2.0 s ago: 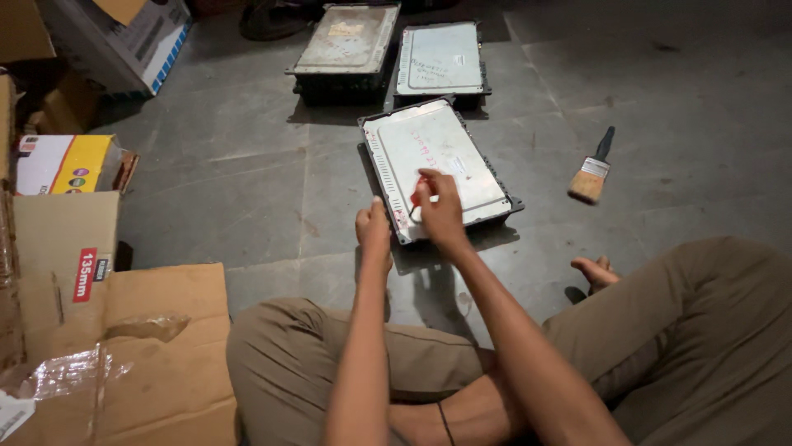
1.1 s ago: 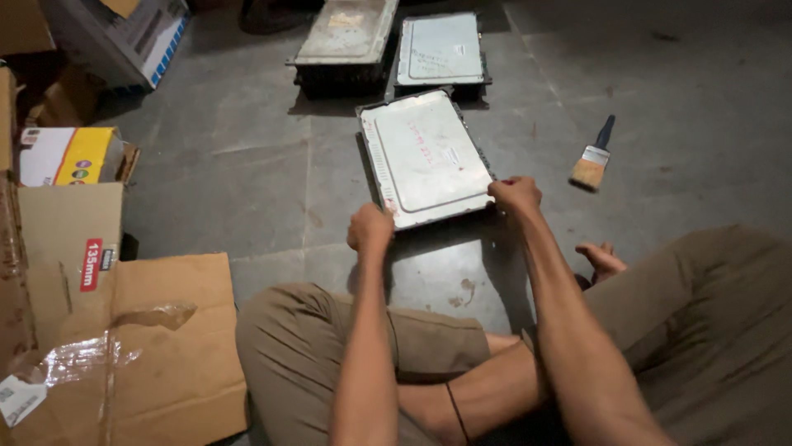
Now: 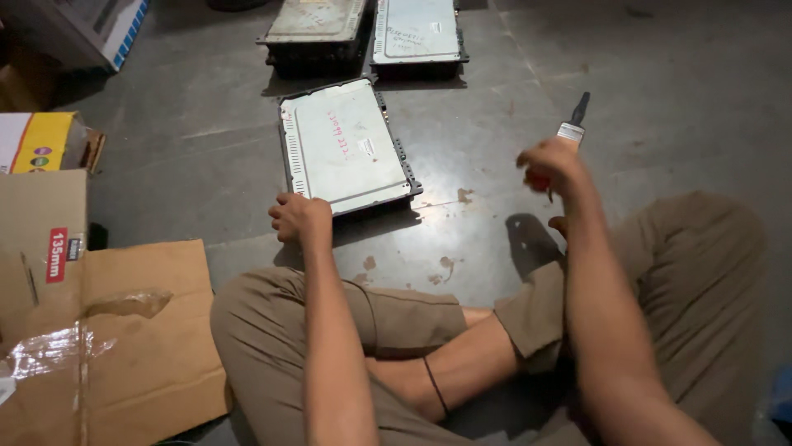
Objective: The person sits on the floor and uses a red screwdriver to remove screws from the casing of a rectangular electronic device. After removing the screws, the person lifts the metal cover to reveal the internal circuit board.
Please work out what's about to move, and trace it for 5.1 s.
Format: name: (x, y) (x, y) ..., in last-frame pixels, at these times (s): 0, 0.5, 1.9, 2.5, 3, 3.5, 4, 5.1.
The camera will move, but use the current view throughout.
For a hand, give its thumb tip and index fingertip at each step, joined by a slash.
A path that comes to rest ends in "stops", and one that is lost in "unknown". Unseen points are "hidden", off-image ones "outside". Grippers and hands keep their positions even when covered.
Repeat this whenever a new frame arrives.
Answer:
electronic device with white metal cover and pink writing: (346, 146) (350, 148) (370, 138) (371, 145) (370, 142) (351, 155) stops
red-handled screwdriver: (540, 182) (518, 199) (513, 198) (489, 193) (469, 188) (472, 214) (426, 178) (412, 190)
left hand: (310, 202)/(279, 203) (294, 201)/(296, 211) (367, 198)/(364, 191) (483, 222)/(482, 211) (432, 180)/(428, 176) (407, 180)/(405, 181) (415, 181)/(416, 172) (413, 190)/(417, 182)
right hand: (514, 157)/(519, 163) (491, 174)/(497, 187) (485, 175)/(494, 187) (483, 158)/(488, 155) (464, 178)/(456, 174) (435, 198)/(433, 206) (429, 159)/(427, 158) (411, 178)/(411, 174)

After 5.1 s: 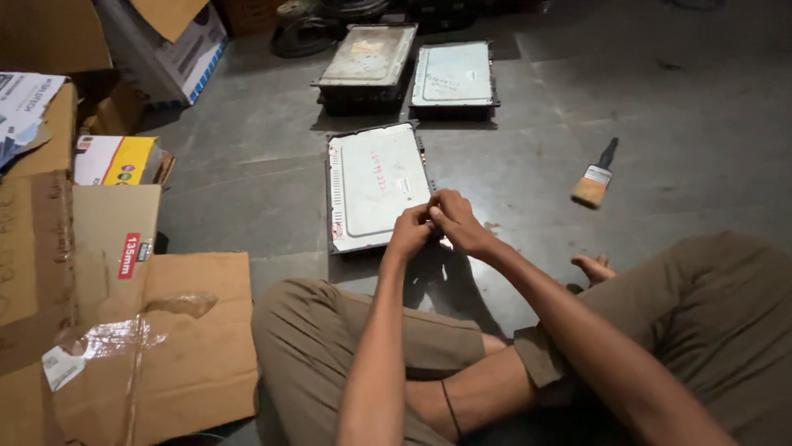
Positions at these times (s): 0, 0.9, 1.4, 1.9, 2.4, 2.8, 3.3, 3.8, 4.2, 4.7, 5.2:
red-handled screwdriver: (434, 221) (433, 208) (435, 204) (435, 207) (430, 206) (430, 205) (429, 205) (429, 203) (429, 204) (427, 199) (434, 198)
left hand: (435, 222)/(439, 214) (438, 217)/(438, 206) (437, 216)/(437, 204) (441, 217)/(437, 205) (438, 215)/(435, 208) (439, 216)/(437, 206) (434, 215)/(434, 204) (435, 216)/(433, 205) (435, 216)/(432, 205) (430, 206)/(436, 200) (428, 206)/(436, 196)
right hand: (435, 209)/(435, 206) (458, 191)/(448, 196) (534, 214)/(535, 191) (577, 265)/(582, 241) (561, 266)/(563, 244) (583, 281)/(585, 258) (601, 263)/(603, 243) (556, 263)/(557, 245) (561, 240)/(563, 221) (428, 189)/(427, 183) (435, 188)/(430, 177)

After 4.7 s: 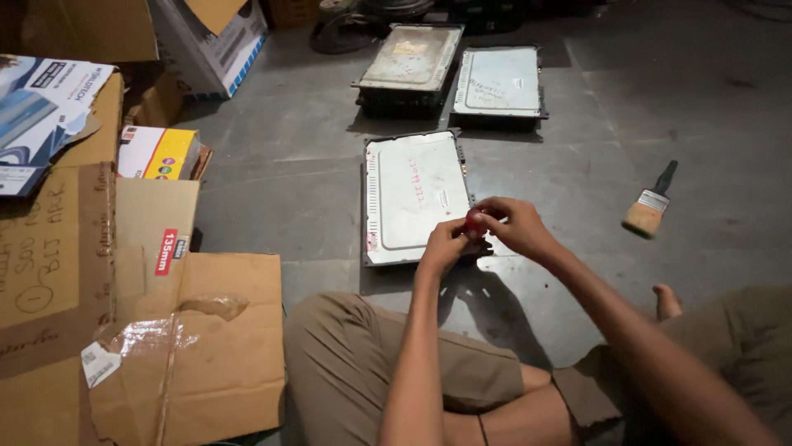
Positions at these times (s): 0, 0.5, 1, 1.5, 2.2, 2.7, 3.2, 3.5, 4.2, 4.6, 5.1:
left hand: (476, 231)/(482, 224) (475, 231)/(484, 221) (482, 225)/(487, 230) (479, 234)/(479, 227) (486, 240)/(485, 230) (485, 239)/(478, 238) (470, 241)/(474, 228) (454, 192)/(459, 188) (497, 199)/(493, 209) stops
right hand: (478, 216)/(477, 210) (487, 216)/(482, 204) (482, 219)/(478, 213) (486, 219)/(477, 215) (479, 188)/(474, 171) (455, 187)/(463, 173) (480, 190)/(475, 209) (488, 198)/(482, 216) (482, 198)/(474, 207) (480, 202)/(474, 215) (476, 203)/(474, 221)

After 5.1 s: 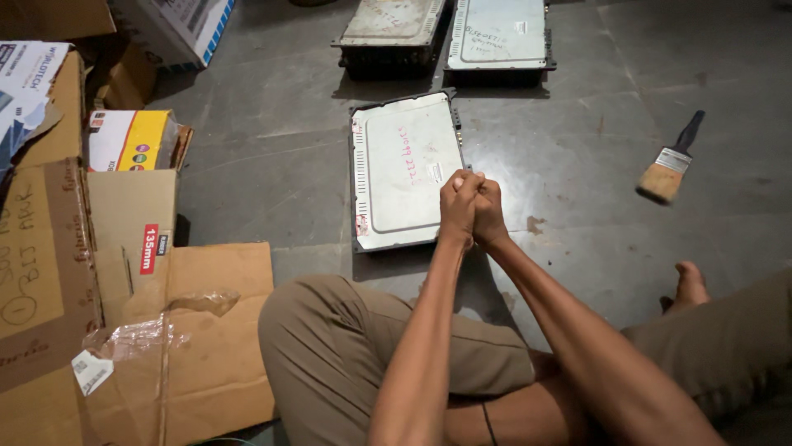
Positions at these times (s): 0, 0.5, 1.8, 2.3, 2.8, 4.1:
left hand: (478, 174)/(482, 185) (468, 175)/(473, 187) (465, 213)/(468, 192) (469, 207)/(463, 201) (471, 210)/(473, 199) (466, 210)/(474, 202)
right hand: (460, 181)/(460, 201) (451, 184)/(454, 204) (451, 188)/(457, 171) (454, 197)/(471, 187) (460, 202)/(460, 193) (465, 201)/(459, 182)

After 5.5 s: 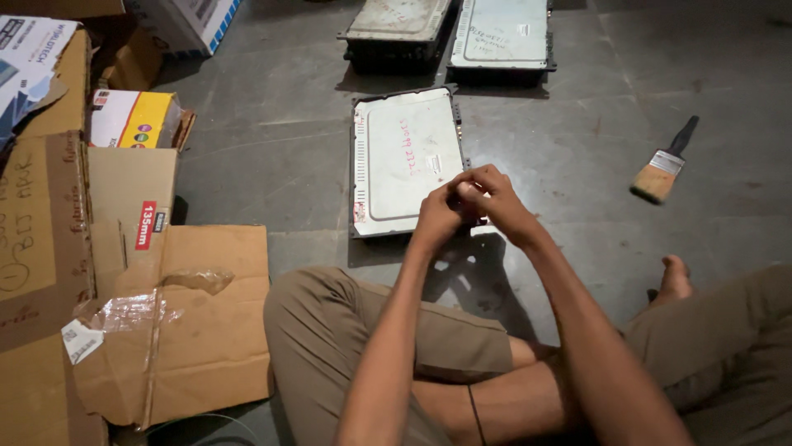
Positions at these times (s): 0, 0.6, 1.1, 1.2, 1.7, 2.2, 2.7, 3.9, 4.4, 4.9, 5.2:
right hand: (461, 190)/(458, 185) (466, 184)/(454, 178) (480, 180)/(468, 174) (474, 180)/(466, 175) (471, 183)/(460, 179) (478, 180)/(471, 177) (470, 183)/(463, 178) (467, 183)/(472, 177) (477, 180)/(468, 178) (465, 183)/(464, 174) (470, 179)/(460, 175)

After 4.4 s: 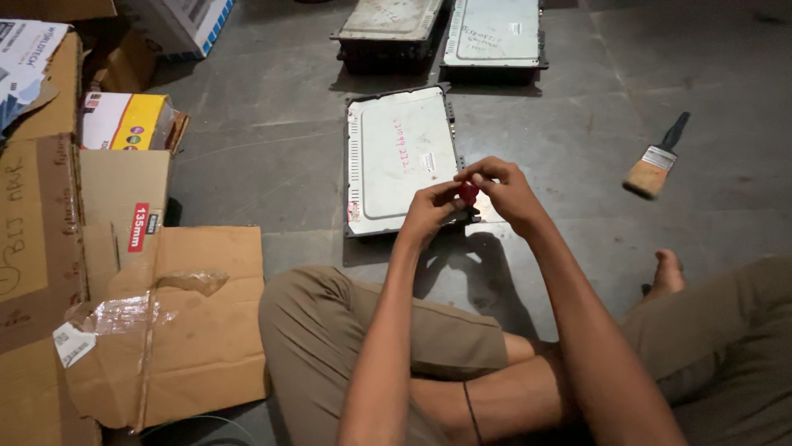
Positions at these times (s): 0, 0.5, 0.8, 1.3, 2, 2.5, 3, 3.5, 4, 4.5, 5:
left hand: (465, 202)/(467, 183) (465, 201)/(464, 186) (465, 202)/(468, 188) (467, 200)/(467, 183) (467, 199)/(463, 186) (465, 201)/(461, 188) (468, 202)/(464, 184) (462, 202)/(463, 183) (452, 209)/(459, 200) stops

